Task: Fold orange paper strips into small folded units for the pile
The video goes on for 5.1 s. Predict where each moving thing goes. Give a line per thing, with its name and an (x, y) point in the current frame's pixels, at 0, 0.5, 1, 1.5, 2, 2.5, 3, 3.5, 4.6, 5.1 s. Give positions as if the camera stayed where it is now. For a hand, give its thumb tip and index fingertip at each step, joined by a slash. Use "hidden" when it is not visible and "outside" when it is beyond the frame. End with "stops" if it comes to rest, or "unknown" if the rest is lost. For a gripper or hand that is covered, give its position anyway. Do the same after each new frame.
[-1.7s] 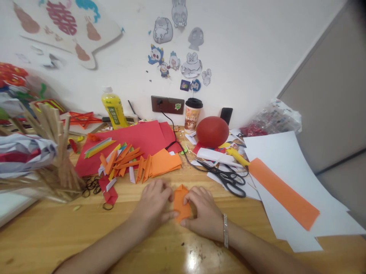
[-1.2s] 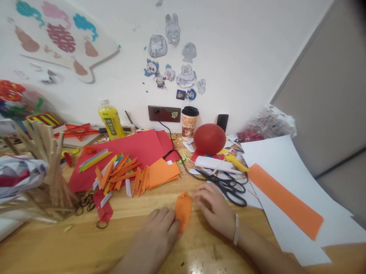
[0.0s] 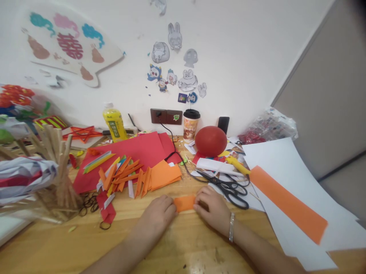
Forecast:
orange paper piece with folded corners: (184, 203) (184, 202) (184, 203) (185, 203) (179, 217) (184, 212) (185, 204) (184, 202) stops
left hand: (177, 209)/(174, 216) (174, 204)/(173, 210) (173, 210)/(175, 213) (167, 213)/(171, 215) (179, 229)/(176, 205) (174, 217)/(176, 201) (176, 210)/(178, 210) (175, 204)/(176, 212) (181, 205)/(184, 206) (173, 208)/(179, 208)
right hand: (196, 205)/(196, 208) (194, 203)/(197, 207) (193, 203)/(197, 204) (199, 204)/(196, 196) (187, 236)/(186, 235) (194, 214)/(194, 208) (193, 206)/(194, 207) (196, 203)/(196, 205) (194, 198)/(197, 200) (197, 199)/(192, 197)

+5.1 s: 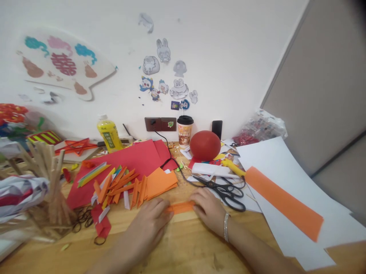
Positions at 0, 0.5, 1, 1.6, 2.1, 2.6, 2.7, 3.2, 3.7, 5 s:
orange paper piece with folded corners: (181, 208) (181, 213) (179, 211) (180, 211) (179, 208) (183, 208) (183, 208) (180, 210) (175, 209) (176, 224)
left hand: (170, 217)/(176, 216) (171, 219)/(175, 221) (172, 213)/(170, 218) (170, 209)/(167, 218) (188, 242)/(192, 214) (184, 244)/(187, 215) (184, 245)/(188, 215) (169, 238)/(166, 227) (160, 216)/(162, 221) (174, 225)/(178, 224)
right hand: (194, 205)/(189, 203) (189, 211)/(192, 215) (192, 207)/(190, 209) (190, 205)/(194, 207) (191, 204)/(194, 203) (198, 203)/(197, 199) (198, 205)/(196, 200) (198, 205)/(195, 202) (192, 206)/(192, 208) (185, 223)/(178, 225)

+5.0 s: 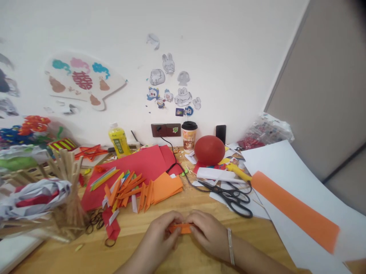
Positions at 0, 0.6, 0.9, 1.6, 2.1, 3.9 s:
orange paper piece with folded corners: (182, 228) (181, 225) (180, 225) (179, 211) hidden hidden
small orange paper sheet: (167, 186) (167, 186) (167, 186) (167, 186) (167, 186) (186, 230)
left hand: (180, 230)/(185, 228) (177, 222)/(175, 221) (186, 228)/(180, 225) (162, 212)/(158, 224) (148, 199)/(150, 191) unknown
right hand: (191, 227)/(184, 229) (193, 226)/(178, 224) (188, 225)/(183, 222) (197, 212)/(189, 212) (197, 216)/(188, 215) (196, 229)/(195, 231)

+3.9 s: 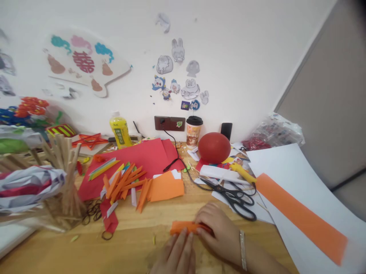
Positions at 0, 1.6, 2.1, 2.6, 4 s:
small orange paper sheet: (186, 228) (184, 215) (182, 226) (183, 235) (188, 235)
right hand: (196, 228)/(196, 230) (192, 230)/(195, 228) (197, 228)/(195, 234) (192, 229)/(192, 236) (200, 225)/(194, 215)

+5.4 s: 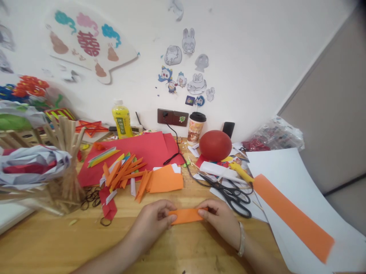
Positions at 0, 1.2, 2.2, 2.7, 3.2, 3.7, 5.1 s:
left hand: (177, 216)/(175, 214) (182, 215)/(175, 219) (173, 212)/(181, 202) (185, 229)/(185, 215) (177, 217)/(182, 214) (180, 214)/(181, 221) (181, 230)/(183, 237)
right hand: (197, 210)/(196, 214) (217, 188)/(212, 202) (196, 208)/(196, 210) (192, 216)/(192, 215) (188, 221)/(187, 213) (188, 229)/(185, 215) (188, 234)/(192, 230)

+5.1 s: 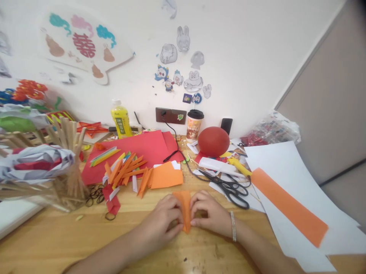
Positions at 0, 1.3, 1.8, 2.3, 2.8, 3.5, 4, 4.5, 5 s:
small orange paper sheet: (184, 210) (184, 208) (185, 208) (186, 204) (186, 202) (184, 208) (182, 210) (188, 208) (186, 207)
left hand: (182, 222)/(183, 228) (182, 219)/(182, 222) (182, 222)/(179, 219) (182, 218)/(182, 214) (170, 206)/(181, 200) (180, 211)/(181, 213) (180, 223)/(185, 223) (173, 220)/(184, 216) (184, 220)/(184, 221)
right hand: (188, 225)/(192, 222) (193, 219)/(191, 215) (191, 225)/(190, 211) (186, 225)/(187, 206) (192, 207)/(188, 206) (190, 216)/(183, 216) (193, 209)/(187, 209) (197, 207)/(188, 208) (191, 220)/(188, 217)

